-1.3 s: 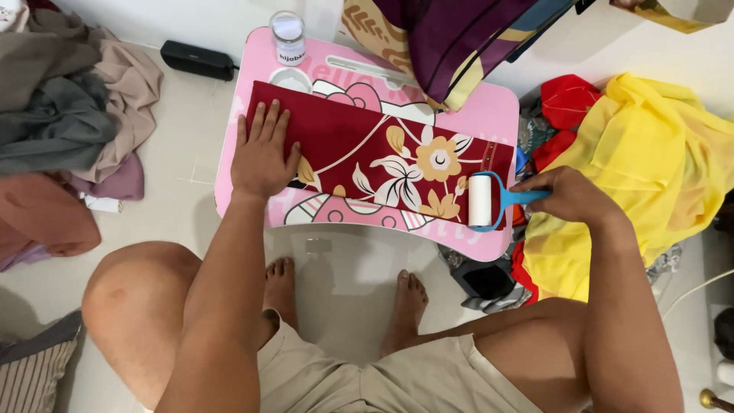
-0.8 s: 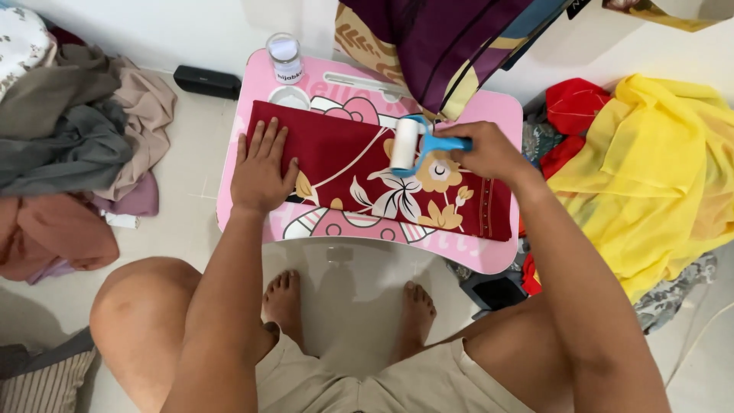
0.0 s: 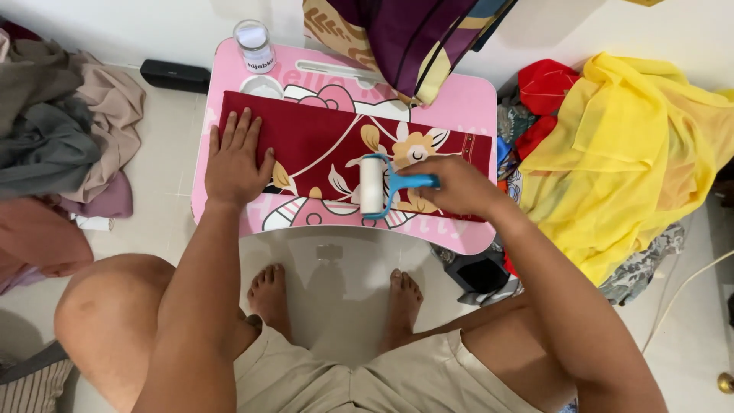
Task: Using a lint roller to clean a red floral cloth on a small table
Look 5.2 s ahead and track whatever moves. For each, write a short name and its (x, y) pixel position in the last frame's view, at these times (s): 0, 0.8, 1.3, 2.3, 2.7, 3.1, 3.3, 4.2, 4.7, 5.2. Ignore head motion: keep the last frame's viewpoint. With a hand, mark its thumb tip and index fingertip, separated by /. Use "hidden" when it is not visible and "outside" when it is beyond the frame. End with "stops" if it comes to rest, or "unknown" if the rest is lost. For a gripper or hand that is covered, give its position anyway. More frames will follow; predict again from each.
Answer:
blue-handled lint roller: (388, 185) (446, 141) (496, 155) (487, 164) (361, 184) (483, 197) (487, 192) (355, 186) (232, 157) (305, 126)
left hand: (270, 151)/(260, 122) (268, 151)/(258, 123) (268, 152)/(255, 122) (269, 156)/(260, 128) (267, 156)/(258, 127) (270, 155)/(259, 126) (271, 151)/(258, 123) (432, 244)/(419, 213) (430, 229)/(424, 182) (432, 236)/(427, 189)
right hand: (423, 193)/(405, 175) (479, 157)/(473, 139) (532, 168)/(524, 152) (518, 179)/(512, 161) (393, 196)/(380, 179) (516, 210)/(506, 192) (530, 203)/(513, 185) (385, 200)/(373, 183) (263, 172)/(249, 154) (332, 137)/(324, 121)

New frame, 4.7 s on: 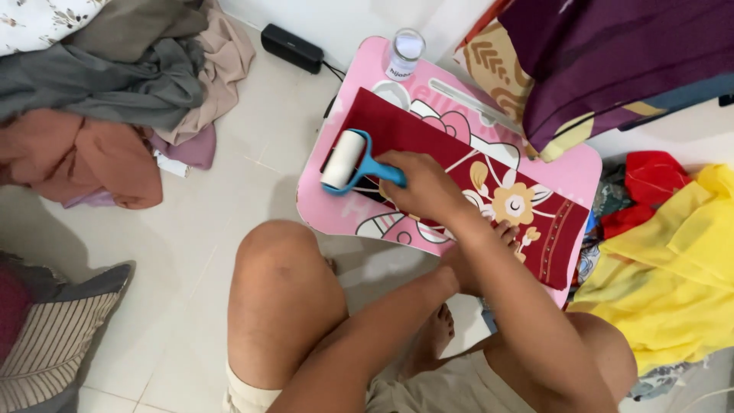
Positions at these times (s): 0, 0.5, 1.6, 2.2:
blue-handled lint roller: (358, 163) (428, 151) (439, 134) (564, 209)
left hand: (506, 282)/(512, 234) (509, 291)/(513, 242) (512, 292)/(519, 244) (514, 297)/(520, 246)
right hand: (384, 188)/(374, 164) (454, 170)/(449, 152) (465, 161)/(462, 139) (596, 232)/(593, 211)

